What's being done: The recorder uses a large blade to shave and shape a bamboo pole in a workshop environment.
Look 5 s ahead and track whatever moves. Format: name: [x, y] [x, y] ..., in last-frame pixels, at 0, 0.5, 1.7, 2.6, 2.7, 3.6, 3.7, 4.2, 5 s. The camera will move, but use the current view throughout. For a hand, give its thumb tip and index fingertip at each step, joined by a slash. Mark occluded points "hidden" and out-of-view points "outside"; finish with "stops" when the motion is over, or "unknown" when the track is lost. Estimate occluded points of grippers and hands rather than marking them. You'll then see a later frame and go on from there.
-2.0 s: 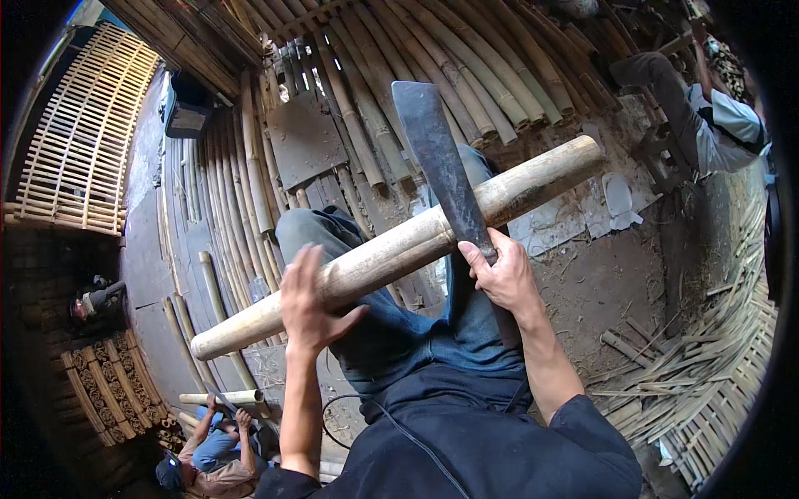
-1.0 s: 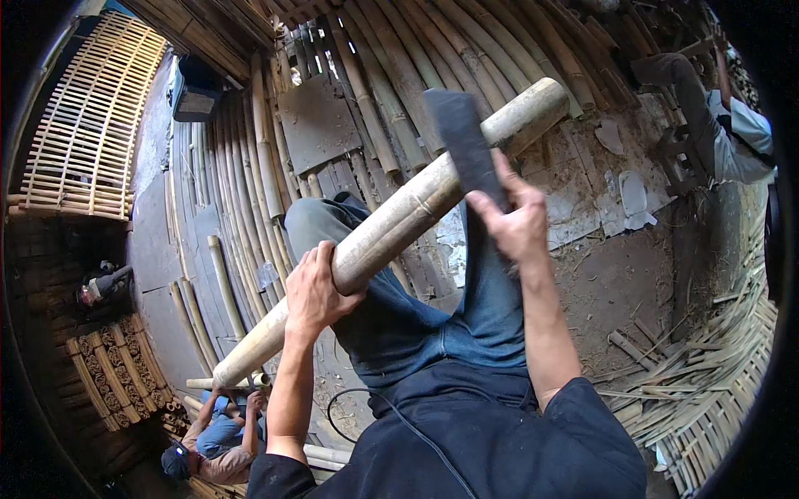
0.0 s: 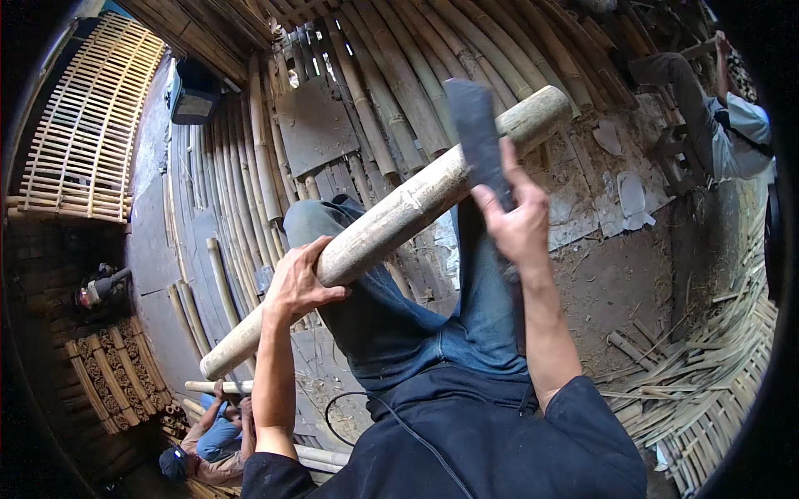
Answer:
large machete blade: [491, 181] [498, 189] [410, 212] [512, 188] [493, 194] [504, 192] [512, 191] [511, 188] [388, 232]
weathered bamboo pole: [387, 225] [382, 217] [391, 208] [378, 207] [379, 207] [384, 210] [388, 207] [391, 212] [391, 205]
left hand: [346, 294]/[333, 244] [348, 274]/[337, 220] [344, 260]/[341, 218] [344, 263]/[327, 208] [342, 261]/[326, 207] [353, 261]/[341, 207] [359, 254]/[343, 205] [361, 251]/[348, 207] [356, 255]/[347, 203]
right hand: [473, 193]/[496, 138] [478, 188]/[501, 138] [411, 225]/[424, 167] [486, 177]/[518, 136] [471, 190]/[498, 144] [481, 178]/[514, 133] [487, 175]/[523, 135] [487, 170]/[520, 131] [387, 240]/[398, 182]

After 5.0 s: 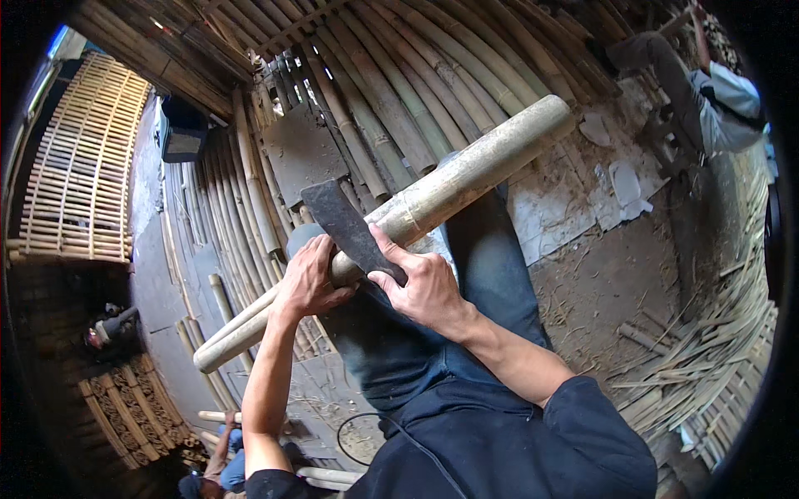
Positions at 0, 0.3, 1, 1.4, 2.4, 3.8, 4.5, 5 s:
large machete blade: [378, 262] [508, 208] [377, 269] [478, 215] [435, 224] [507, 202] [502, 219] [523, 224]
weathered bamboo pole: [381, 232] [373, 234] [375, 229] [371, 228] [363, 215] [191, 143] [233, 219] [276, 229]
left hand: [351, 285]/[337, 234] [342, 292]/[340, 238] [332, 283]/[339, 241] [334, 273]/[334, 233] [327, 271]/[319, 224] [198, 210]/[173, 190] [138, 315]/[151, 291] [172, 312]/[188, 290]
right hand: [379, 269]/[383, 211] [487, 191]/[510, 162] [379, 270]/[386, 212] [460, 203]/[489, 160] [426, 221]/[451, 172] [497, 198]/[513, 166] [493, 221]/[521, 177] [513, 214]/[539, 182]

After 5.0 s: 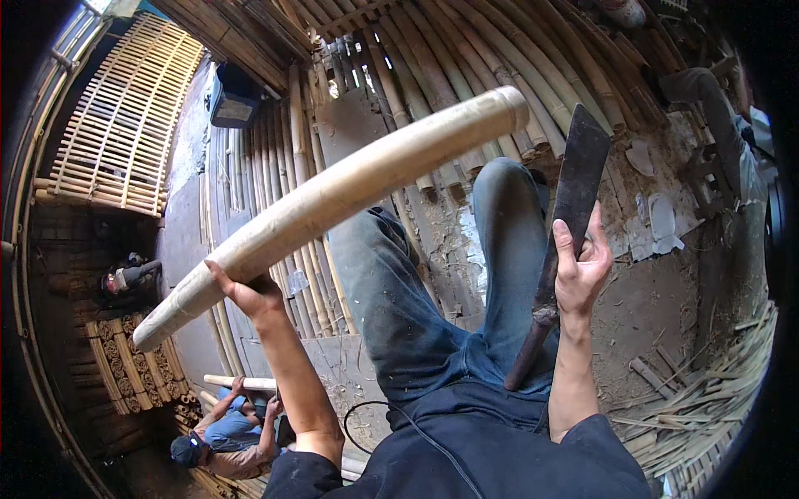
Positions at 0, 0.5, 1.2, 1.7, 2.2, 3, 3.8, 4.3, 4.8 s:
large machete blade: [567, 235] [564, 255] [591, 238] [635, 136] [604, 169] [577, 248] [556, 254] [535, 242] [487, 247]
weathered bamboo pole: [325, 202] [222, 128] [445, 49] [445, 49] [445, 49] [445, 49] [445, 49] hidden hidden
pale bamboo pole with slotted end: [298, 140] [298, 140] [298, 140] [303, 159] [297, 157] [221, 247] [309, 173] [477, 222] [470, 226]
left hand: [207, 265]/[226, 247] [204, 132]/[202, 132] [318, 180]/[323, 186] [325, 220]/[329, 230] [297, 226]/[303, 241] [159, 308]/[154, 318] [158, 309]/[169, 293] [282, 282]/[300, 277] [295, 281]/[284, 290]
right hand: [559, 223]/[587, 197] [561, 221]/[584, 197] [574, 211]/[593, 191] [621, 203]/[649, 195] [587, 184]/[614, 168] [579, 218]/[593, 194] [548, 247]/[572, 199] [525, 230]/[558, 196] [476, 248]/[498, 197]

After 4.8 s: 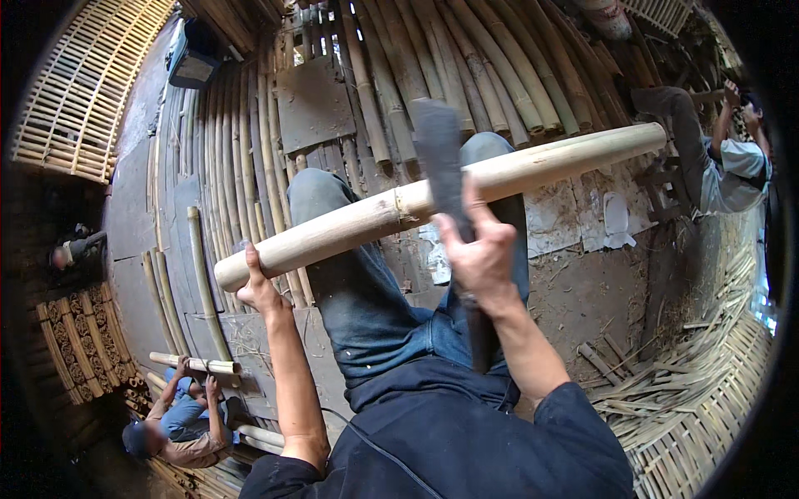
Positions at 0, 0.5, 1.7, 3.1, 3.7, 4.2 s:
large machete blade: [456, 218] [406, 229] [471, 207] [479, 207] [479, 206] [440, 211]
pale bamboo pole with slotted end: [431, 200] [430, 187] [432, 191] [430, 181] [439, 177] [438, 175]
left hand: [246, 248]/[232, 259] [289, 263]/[268, 239] [282, 262]/[272, 230] [278, 262]/[271, 234] [278, 255]/[281, 224] [279, 255]/[281, 226]
right hand: [443, 219]/[471, 169] [401, 237]/[420, 182] [449, 199]/[477, 158] [453, 194]/[481, 152] [462, 193]/[487, 152] [427, 206]/[458, 158]

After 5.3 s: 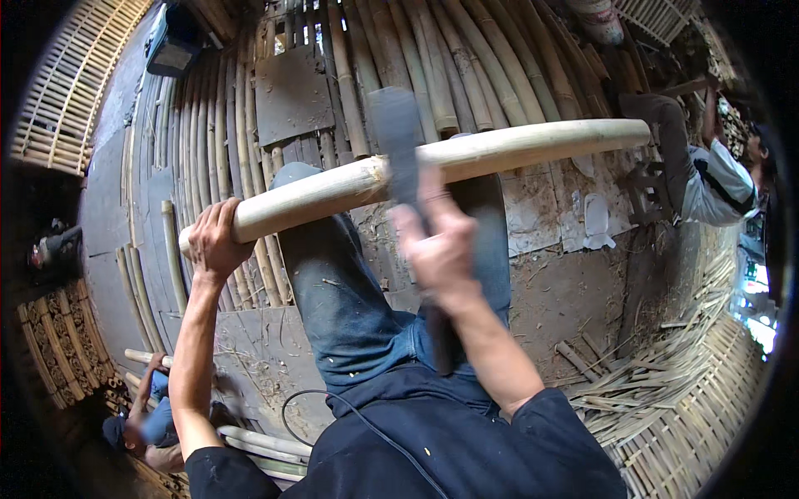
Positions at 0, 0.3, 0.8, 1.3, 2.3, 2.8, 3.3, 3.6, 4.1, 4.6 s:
large machete blade: [412, 212] [464, 205] [420, 213] [455, 216] [475, 210] [460, 214] [471, 208] [325, 258] [340, 245] [336, 249]
pale bamboo pole with slotted end: [418, 171] [404, 174] [399, 189] [404, 181] [401, 178] [408, 174] [408, 170] [414, 168] [408, 172] [404, 163]
left hand: [248, 227]/[237, 202] [245, 229]/[234, 205] [237, 247]/[234, 211] [251, 265]/[246, 232] [244, 261]/[243, 227] [248, 259]/[247, 225] [246, 261]/[250, 225] [249, 259]/[262, 216] [252, 260]/[252, 224] [238, 252]/[249, 221]
right hand: [408, 208]/[438, 158] [446, 194]/[479, 149] [405, 218]/[431, 165] [446, 211]/[471, 165] [458, 192]/[489, 155] [441, 202]/[471, 156] [447, 197]/[477, 151] [335, 262]/[337, 206] [349, 249]/[352, 189] [351, 249]/[355, 191]

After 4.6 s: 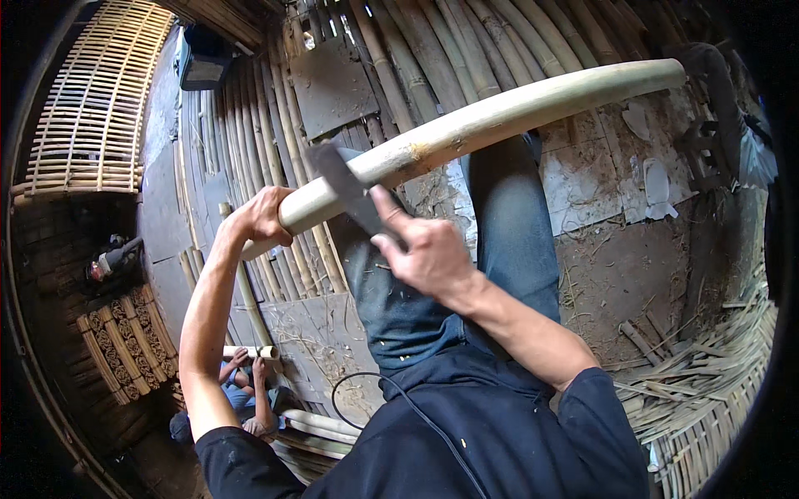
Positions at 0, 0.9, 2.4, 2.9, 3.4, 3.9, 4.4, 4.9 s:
large machete blade: [381, 231] [557, 192] [548, 189] [430, 214] [481, 196] [476, 187] [471, 187] [452, 193]
pale bamboo pole with slotted end: [449, 137] [442, 141] [454, 169] [457, 159] [457, 155] [461, 144] [462, 137] [460, 129]
left hand: [287, 240]/[297, 209] [300, 219]/[294, 181] [300, 234]/[299, 197] [289, 237]/[279, 212] [289, 238]/[280, 210] [291, 240]/[283, 215] [293, 239]/[284, 216] [291, 237]/[287, 208]
right hand: [398, 230]/[396, 170] [542, 164]/[569, 127] [530, 163]/[559, 122] [425, 209]/[444, 138] [470, 190]/[487, 129] [459, 186]/[488, 120] [463, 191]/[485, 131] [453, 193]/[476, 131]

